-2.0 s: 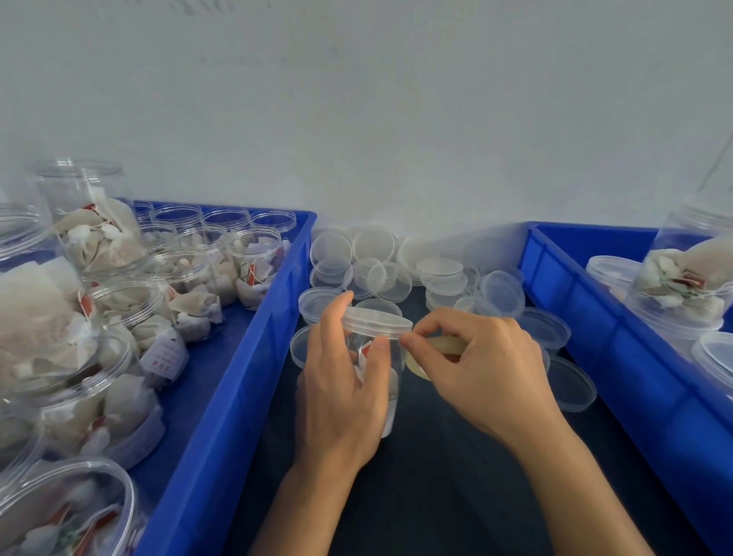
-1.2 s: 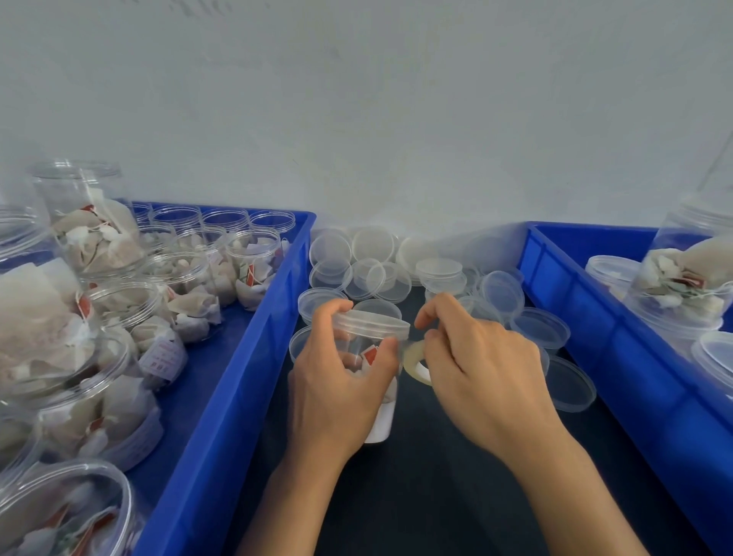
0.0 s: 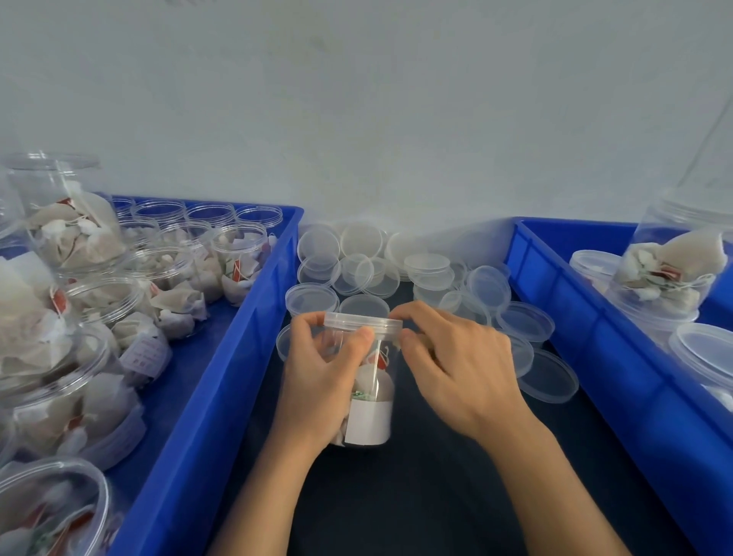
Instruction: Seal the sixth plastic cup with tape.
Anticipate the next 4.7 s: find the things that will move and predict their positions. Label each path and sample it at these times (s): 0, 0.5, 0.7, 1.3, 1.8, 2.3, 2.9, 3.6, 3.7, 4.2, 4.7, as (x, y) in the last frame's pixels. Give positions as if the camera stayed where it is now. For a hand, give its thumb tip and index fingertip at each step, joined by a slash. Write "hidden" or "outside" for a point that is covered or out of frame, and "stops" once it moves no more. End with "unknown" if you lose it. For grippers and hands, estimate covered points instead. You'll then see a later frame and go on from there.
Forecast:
clear lidded plastic cup of tea bags: (360, 379) (351, 379) (346, 373) (338, 370) (346, 378) (355, 380) (356, 355) (352, 363) (352, 366) (357, 378) (358, 376)
roll of clear tape: (429, 343) (413, 343) (410, 335) (406, 345) (424, 343) (424, 343) (415, 336) (423, 330) (423, 329) (429, 345) (428, 345)
left hand: (366, 338)/(341, 317) (351, 332)/(346, 314) (372, 319)/(318, 296) (347, 319)/(316, 292) (345, 320)/(335, 302) (331, 322)/(346, 309) (375, 318)/(329, 284) (360, 323)/(336, 287) (358, 322)/(343, 293) (354, 322)/(353, 312) (358, 325)/(338, 314)
right hand: (413, 328)/(393, 322) (388, 330)/(389, 333) (380, 324)/(382, 313) (385, 329)/(384, 333) (394, 327)/(395, 325) (396, 326)/(378, 311) (387, 324)/(376, 295) (401, 332)/(379, 307) (401, 332)/(381, 311) (401, 337)/(384, 319) (391, 334)/(386, 316)

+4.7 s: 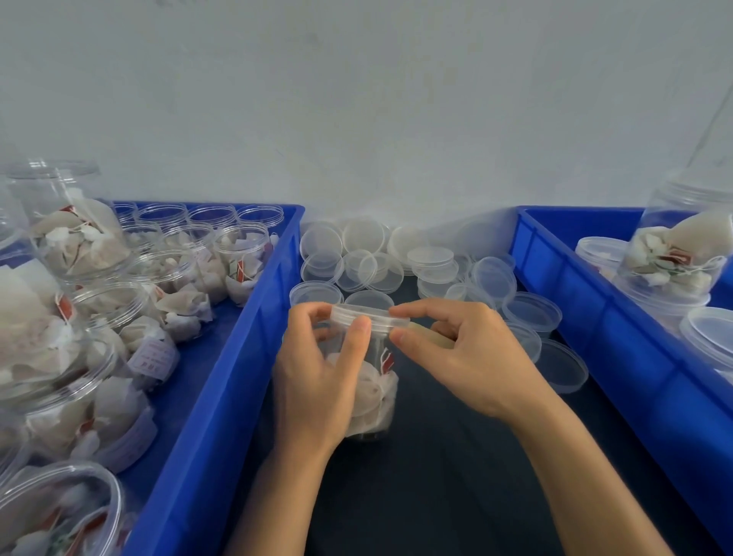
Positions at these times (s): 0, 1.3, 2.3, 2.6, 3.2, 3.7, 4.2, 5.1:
left hand: (362, 321)/(342, 311) (357, 321)/(345, 319) (367, 319)/(341, 295) (365, 320)/(346, 299) (356, 316)/(359, 307) (382, 324)/(350, 309) (367, 313)/(351, 312) (359, 314)/(369, 314)
right hand: (396, 329)/(391, 311) (408, 329)/(391, 312) (410, 319)/(390, 296) (410, 320)/(397, 296) (412, 327)/(399, 306) (398, 324)/(395, 310) (416, 323)/(390, 305) (408, 321)/(387, 309)

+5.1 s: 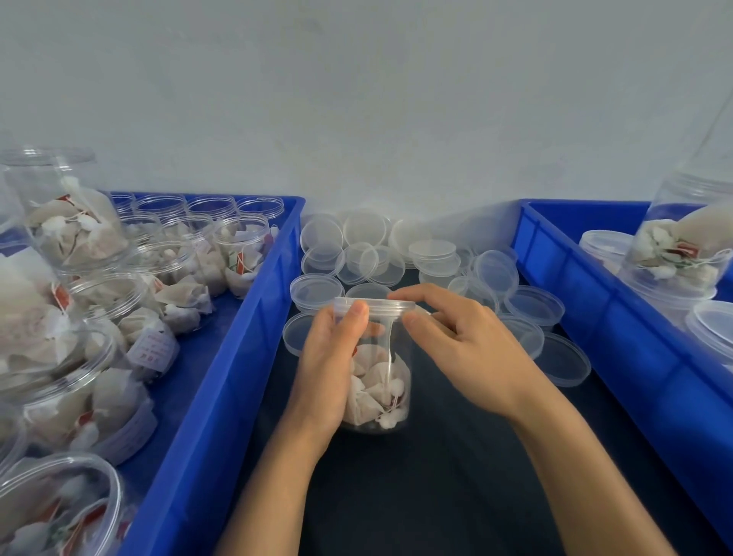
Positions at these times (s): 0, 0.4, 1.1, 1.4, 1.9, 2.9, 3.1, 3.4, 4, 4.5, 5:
clear lidded plastic cup of tea bags: (373, 367) (369, 368) (368, 370) (370, 370) (370, 380) (357, 369) (358, 370) (360, 374) (365, 379) (358, 359) (354, 364)
roll of clear tape: (435, 326) (431, 325) (432, 319) (434, 323) (437, 330) (437, 353) (440, 344) (435, 344) (435, 344) (426, 329) (422, 327)
left hand: (362, 305)/(371, 306) (389, 310)/(351, 296) (366, 311)/(359, 305) (362, 310)/(359, 303) (363, 317)/(371, 310) (365, 313)/(350, 288) (364, 311)/(354, 289) (361, 312)/(355, 296) (358, 319)/(357, 291) (376, 313)/(340, 288) (352, 308)/(343, 298)
right hand: (412, 314)/(390, 301) (400, 316)/(381, 298) (414, 313)/(394, 297) (412, 314)/(393, 295) (408, 323)/(399, 315) (413, 319)/(399, 316) (413, 318)/(403, 308) (406, 315)/(399, 302) (401, 320)/(394, 313) (396, 308)/(388, 300) (411, 318)/(389, 297)

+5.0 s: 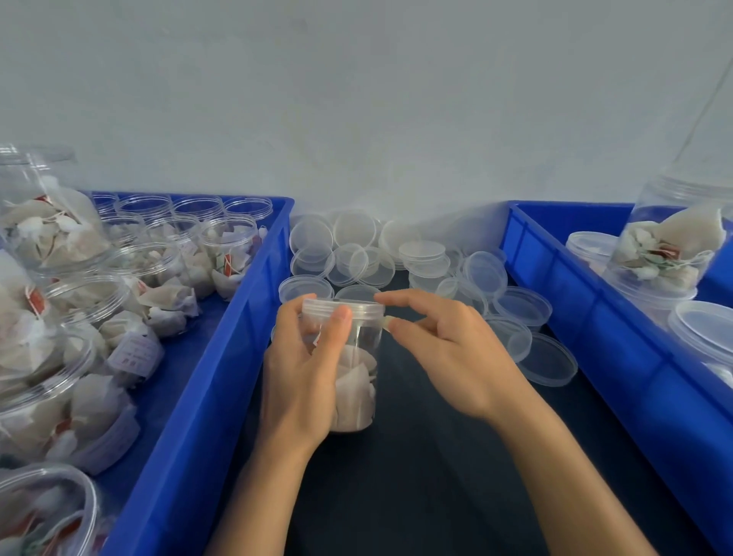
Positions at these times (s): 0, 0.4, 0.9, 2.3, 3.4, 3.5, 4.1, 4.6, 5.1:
clear lidded plastic cup of tea bags: (341, 367) (347, 374) (355, 380) (357, 374) (349, 364) (345, 363) (338, 356) (330, 341) (337, 349)
roll of clear tape: (410, 329) (419, 333) (428, 340) (430, 333) (412, 331) (412, 327) (412, 332) (418, 329) (420, 329)
left hand: (339, 310)/(330, 300) (343, 316)/(345, 314) (333, 315)/(348, 304) (356, 317)/(348, 311) (367, 315)/(346, 304) (356, 313)/(343, 303) (336, 306)/(330, 294) (347, 316)/(309, 288) (344, 318)/(318, 291)
right hand: (399, 320)/(377, 299) (398, 322)/(382, 309) (395, 328)/(378, 306) (408, 318)/(385, 300) (388, 322)/(366, 291) (399, 322)/(372, 286) (385, 325)/(377, 288) (392, 325)/(386, 287) (395, 320)/(389, 298)

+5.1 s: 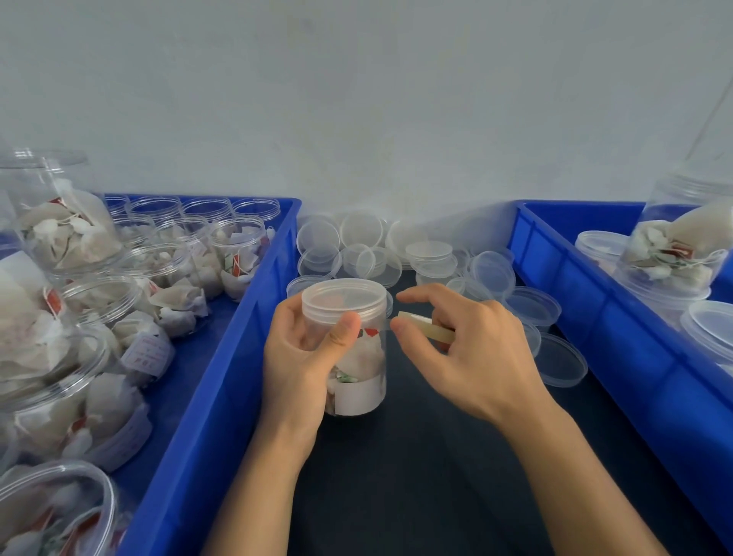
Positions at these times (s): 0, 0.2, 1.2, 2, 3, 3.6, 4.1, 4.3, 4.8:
clear lidded plastic cup of tea bags: (346, 349) (351, 358) (358, 369) (361, 376) (369, 392) (374, 395) (373, 386) (380, 388) (392, 377)
roll of clear tape: (429, 329) (432, 329) (434, 338) (443, 339) (433, 349) (449, 354) (446, 359) stops
left hand: (353, 318)/(327, 291) (356, 321)/(338, 297) (370, 316)/(349, 276) (378, 328)/(360, 309) (353, 326)/(361, 325) (383, 337)/(368, 321) (379, 336)/(364, 318) (350, 315)/(366, 320) (374, 310)/(373, 306)
right hand: (405, 319)/(398, 298) (406, 317)/(399, 300) (397, 326)/(406, 339) (407, 331)/(409, 345) (406, 338)/(405, 362) (407, 350)/(431, 373) (421, 296)/(389, 295) (398, 327)/(384, 308) (404, 334)/(405, 296)

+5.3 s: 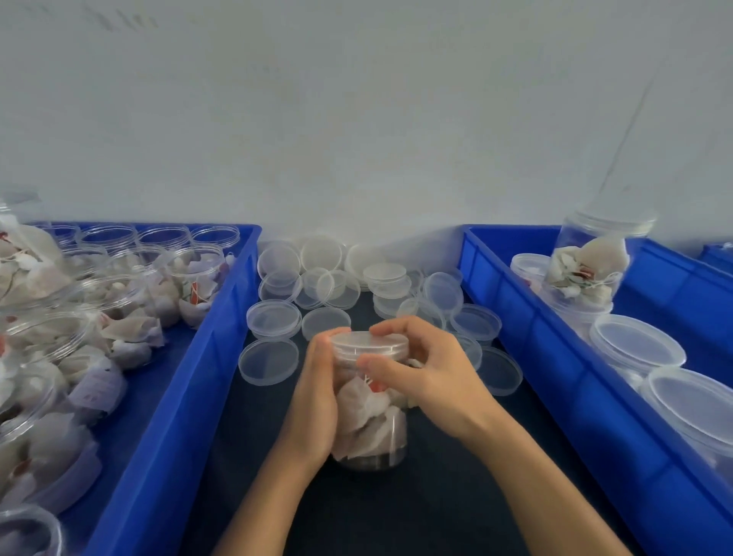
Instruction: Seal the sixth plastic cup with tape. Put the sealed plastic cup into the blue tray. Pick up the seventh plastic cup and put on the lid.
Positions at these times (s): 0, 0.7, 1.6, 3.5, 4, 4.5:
clear lidded plastic cup of tea bags: (370, 401) (657, 318) (653, 296) hidden hidden hidden
clear open plastic cup of tea bags: (197, 285) (197, 285) (197, 285) (192, 238) (308, 346) (292, 347)
left hand: (325, 328)/(356, 328) (660, 351)/(616, 289) (561, 330)/(556, 295) (268, 338)/(226, 300) (343, 373)/(286, 306) (326, 365)/(272, 315)
right hand: (362, 364)/(371, 334) (636, 263)/(629, 210) (657, 247)/(705, 218) (199, 238)/(198, 236) (302, 362)/(305, 357) (315, 342)/(328, 308)

